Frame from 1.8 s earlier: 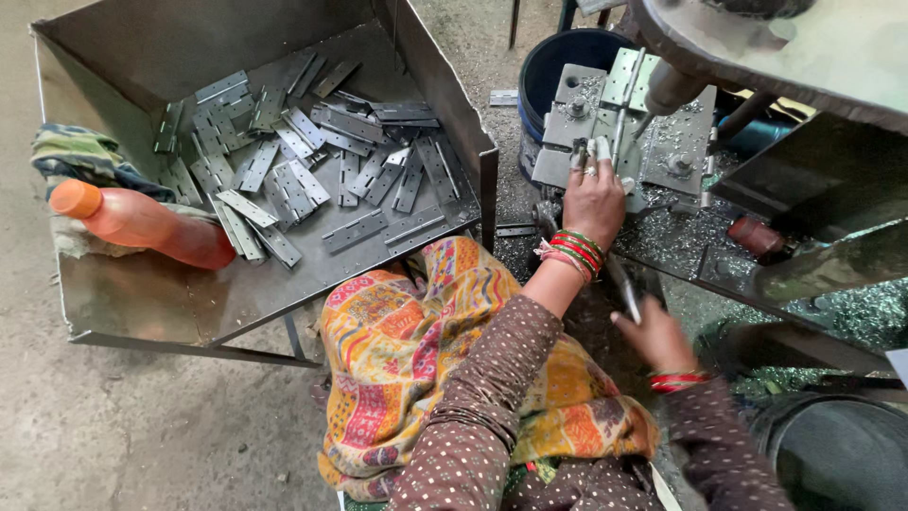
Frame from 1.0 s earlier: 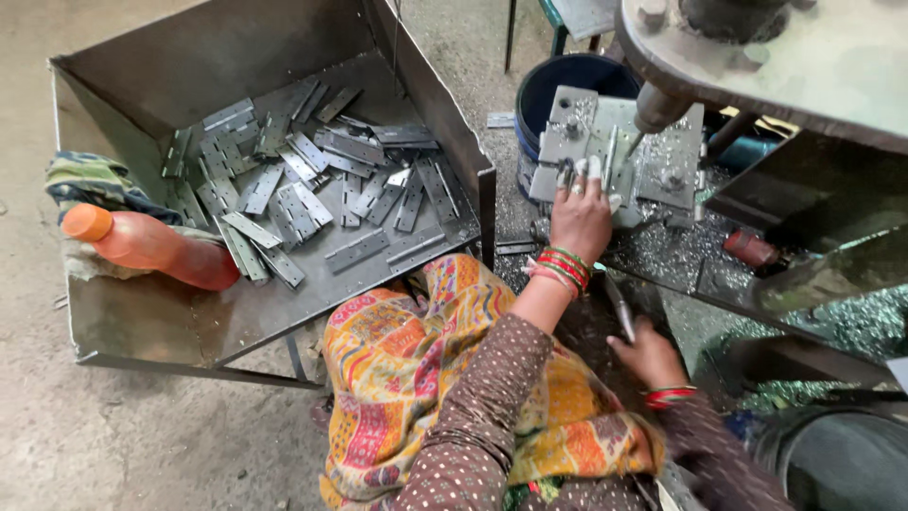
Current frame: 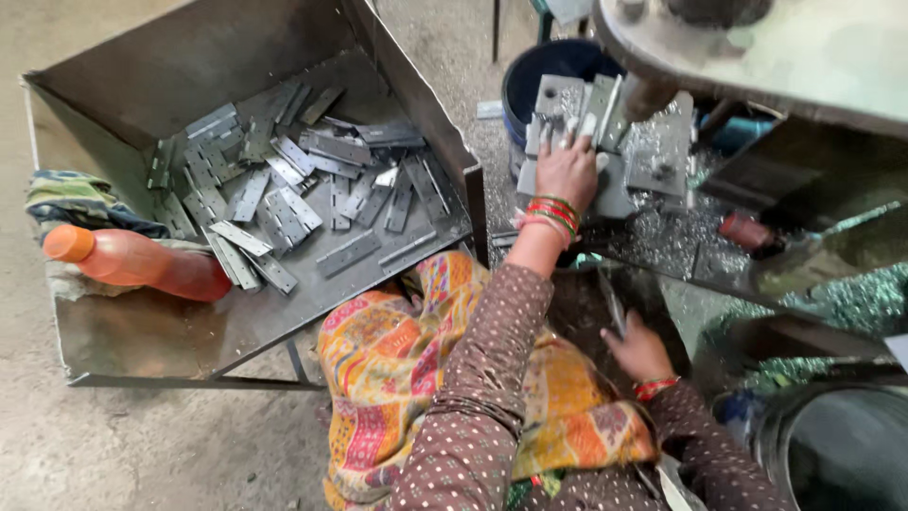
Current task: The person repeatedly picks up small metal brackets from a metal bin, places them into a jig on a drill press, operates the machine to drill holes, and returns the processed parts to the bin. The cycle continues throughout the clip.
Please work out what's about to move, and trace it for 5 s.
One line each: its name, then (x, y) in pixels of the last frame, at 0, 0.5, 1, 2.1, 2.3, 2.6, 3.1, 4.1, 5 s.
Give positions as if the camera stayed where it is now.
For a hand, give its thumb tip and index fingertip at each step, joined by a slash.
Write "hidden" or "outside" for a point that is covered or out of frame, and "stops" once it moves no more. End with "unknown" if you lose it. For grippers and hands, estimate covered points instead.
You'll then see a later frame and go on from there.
metal drill press lever: (613, 304) (623, 282) (621, 280) (615, 300) (622, 285) (614, 304) (613, 303) (638, 273) (639, 275)
steel hinge bracket: (606, 114) (601, 206) (558, 173) (598, 164) (598, 149) (598, 148) (605, 129) (603, 114) (603, 114)
steel hinge bracket: (348, 254) (348, 254) (348, 254) (348, 254) (348, 254) (348, 254) (348, 254) (349, 248) (347, 235)
left hand: (590, 159)/(586, 161) (587, 235)/(586, 219) (594, 191)/(589, 166) (589, 206)/(583, 189) (593, 187)/(588, 171) (588, 201)/(584, 191) (594, 189)/(590, 185) (360, 251)/(343, 229) (344, 248)/(322, 235)
right hand: (599, 324)/(625, 319) (630, 291)/(655, 273) (630, 292)/(649, 278) (600, 329)/(630, 311) (612, 317)/(644, 310) (597, 327)/(626, 314) (596, 328)/(626, 318) (651, 290)/(677, 287) (650, 292)/(674, 289)

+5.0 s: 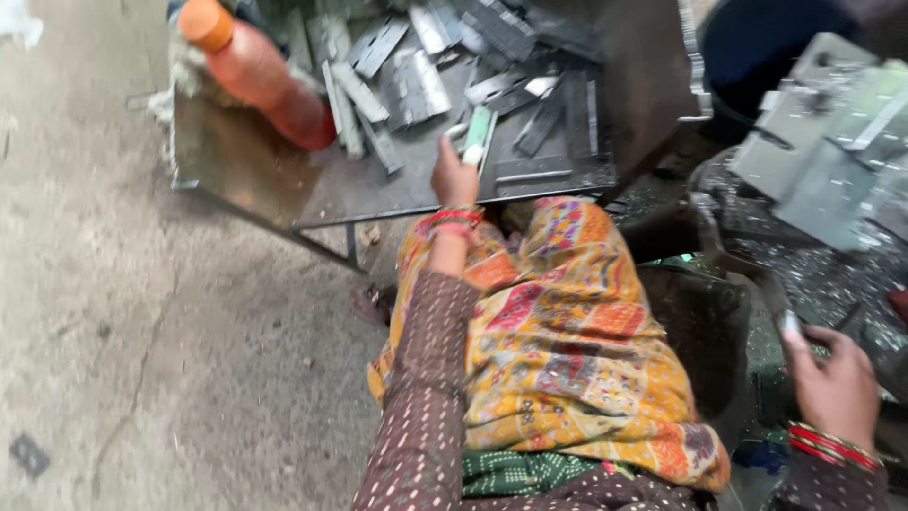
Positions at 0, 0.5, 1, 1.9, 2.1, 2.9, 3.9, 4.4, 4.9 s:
metal drill press lever: (780, 309) (769, 311) (763, 318) (718, 324) (744, 307) (718, 322) (768, 313) (771, 319) (724, 324)
steel hinge bracket: (480, 138) (817, 158) (842, 181) (853, 152) (853, 147) (884, 112) (776, 176) (832, 189) (835, 178)
left hand: (465, 149)/(448, 126) (783, 176)/(774, 138) (810, 226)/(789, 200) (796, 205)/(793, 186) (791, 205)/(788, 196) (811, 165)/(807, 158) (828, 219)/(825, 205) (808, 234)/(793, 205) (799, 222)/(799, 196)
right hand: (788, 334)/(812, 340) (768, 332)/(787, 328) (754, 335)/(781, 328) (692, 339)/(719, 349) (720, 335)/(753, 344) (693, 342)/(720, 347) (767, 331)/(812, 317) (763, 332)/(802, 315) (698, 348)/(729, 337)

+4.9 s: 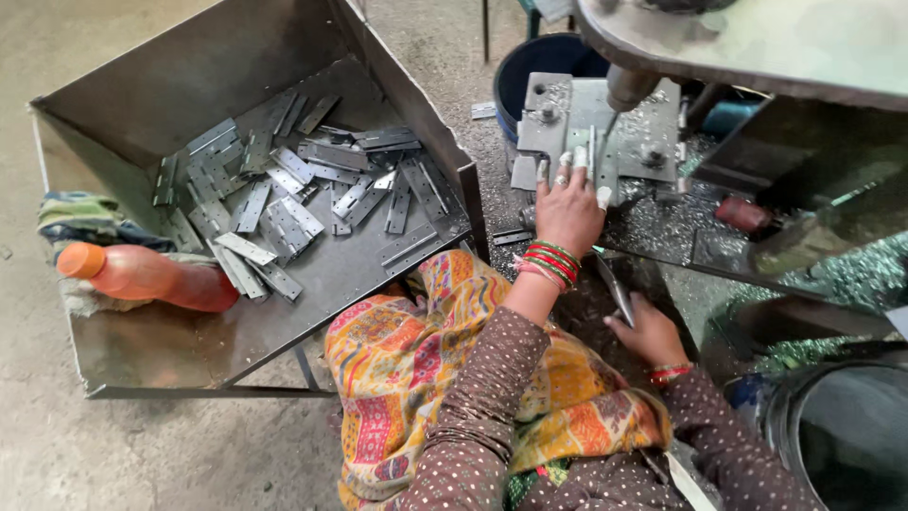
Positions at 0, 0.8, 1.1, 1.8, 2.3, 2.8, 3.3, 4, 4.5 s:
metal drill press lever: (617, 294) (623, 276) (614, 296) (623, 277) (629, 286) (638, 277) (649, 273) stops
steel hinge bracket: (590, 159) (589, 143) (587, 140) (594, 116) (593, 104) stops
steel hinge bracket: (399, 206) (399, 206) (399, 206) (399, 206) (399, 206) (396, 200) (372, 224) (376, 238) (381, 231)
left hand: (591, 198)/(584, 180) (589, 183)/(584, 174) (583, 191)/(577, 177) (585, 174)/(582, 161) (549, 195)/(554, 184) (404, 210)/(395, 201) (369, 240)/(362, 234) (382, 251)/(370, 234) (383, 247)/(371, 236)
right hand: (606, 323)/(629, 302) (615, 308)/(646, 300) (599, 320)/(626, 311) (615, 307)/(646, 301) (616, 316)/(647, 313) (648, 290)/(668, 282) (661, 290)/(683, 290) stops

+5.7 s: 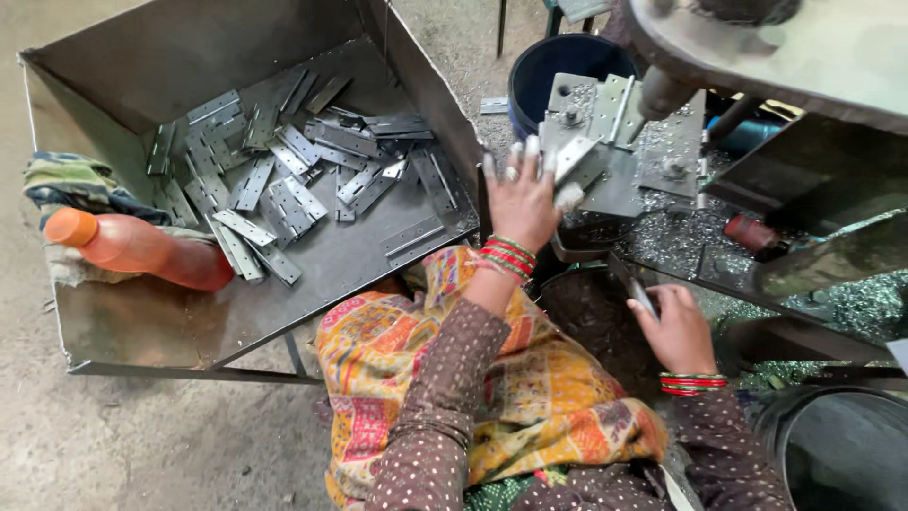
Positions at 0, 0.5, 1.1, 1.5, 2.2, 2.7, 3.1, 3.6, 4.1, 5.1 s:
metal drill press lever: (634, 288) (632, 288) (622, 294) (619, 305) (630, 286) (626, 294) (634, 287) (630, 283) (633, 286) (620, 305)
steel hinge bracket: (579, 165) (607, 178) (611, 161) (611, 145) (617, 126) (617, 111) (617, 202) (580, 170) (613, 170) (612, 150)
left hand: (565, 194)/(550, 166) (612, 227)/(597, 197) (605, 202)/(599, 188) (600, 190)/(597, 170) (603, 180)/(601, 170) (602, 161)/(602, 157) (600, 236)/(604, 218) (617, 188)/(620, 173) (615, 209)/(602, 193) (602, 202)/(597, 185)
right hand: (633, 304)/(650, 294) (629, 305)/(647, 291) (613, 321)/(639, 313) (606, 325)/(630, 327) (624, 313)/(651, 316) (616, 319)/(643, 321) (623, 310)/(646, 321) (621, 308)/(646, 313) (625, 308)/(647, 309) (610, 326)/(635, 327)

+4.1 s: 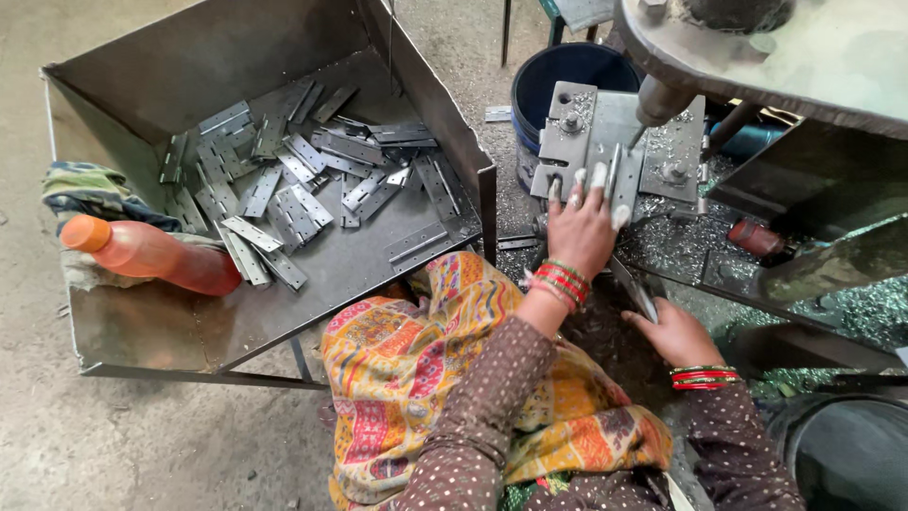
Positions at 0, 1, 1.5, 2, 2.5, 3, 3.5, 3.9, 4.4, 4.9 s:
metal drill press lever: (636, 291) (624, 310) (625, 314) (622, 311) (665, 298) (686, 303) (667, 294) (673, 297) (650, 295) (631, 293)
steel hinge bracket: (613, 176) (612, 156) (618, 139) (607, 120) (618, 116) stops
steel hinge bracket: (370, 193) (370, 193) (370, 193) (370, 193) (370, 193) (374, 190) (385, 191) (374, 194) (399, 228) (603, 197)
left hand: (615, 215)/(603, 199) (603, 208)/(597, 191) (608, 198)/(604, 183) (616, 182)/(604, 171) (401, 206)/(385, 188) (381, 201)/(374, 191) (390, 220)/(371, 197) (384, 208)/(380, 198) (366, 243)/(362, 231) (573, 217)/(561, 196)
right hand: (628, 313)/(650, 315) (613, 331)/(638, 333) (612, 336)/(636, 336) (610, 332)/(632, 335) (654, 322)/(681, 329) (678, 336)/(696, 335) (660, 324)/(687, 329) (666, 328)/(688, 337) (634, 315)/(656, 326) (622, 314)/(645, 322)

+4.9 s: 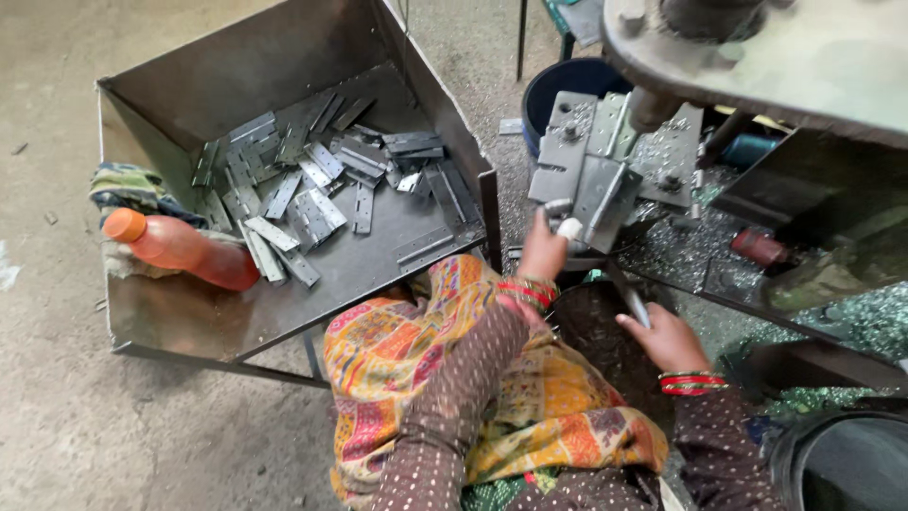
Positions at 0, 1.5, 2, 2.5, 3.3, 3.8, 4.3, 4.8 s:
metal drill press lever: (631, 298) (635, 292) (633, 301) (635, 296) (623, 316) (624, 316) (621, 320) (629, 288)
steel hinge bracket: (616, 126) (616, 126) (616, 126) (619, 102) hidden hidden hidden hidden
steel hinge bracket: (603, 203) (608, 178) (609, 175) (611, 162) (616, 142) (617, 140) (617, 127) (608, 196)
left hand: (573, 222)/(562, 201) (600, 221)/(595, 202) (604, 221)/(598, 207) (611, 205)/(608, 197) (607, 198)/(603, 199) (602, 196)/(601, 188) (602, 177)/(602, 174) (601, 246)/(599, 229)
right hand: (622, 318)/(645, 328) (623, 318)/(650, 323) (623, 330)/(649, 332) (630, 328)/(662, 328) (614, 342)/(640, 341) (613, 340)/(636, 344) (615, 338)/(639, 337) (638, 302)/(666, 289)

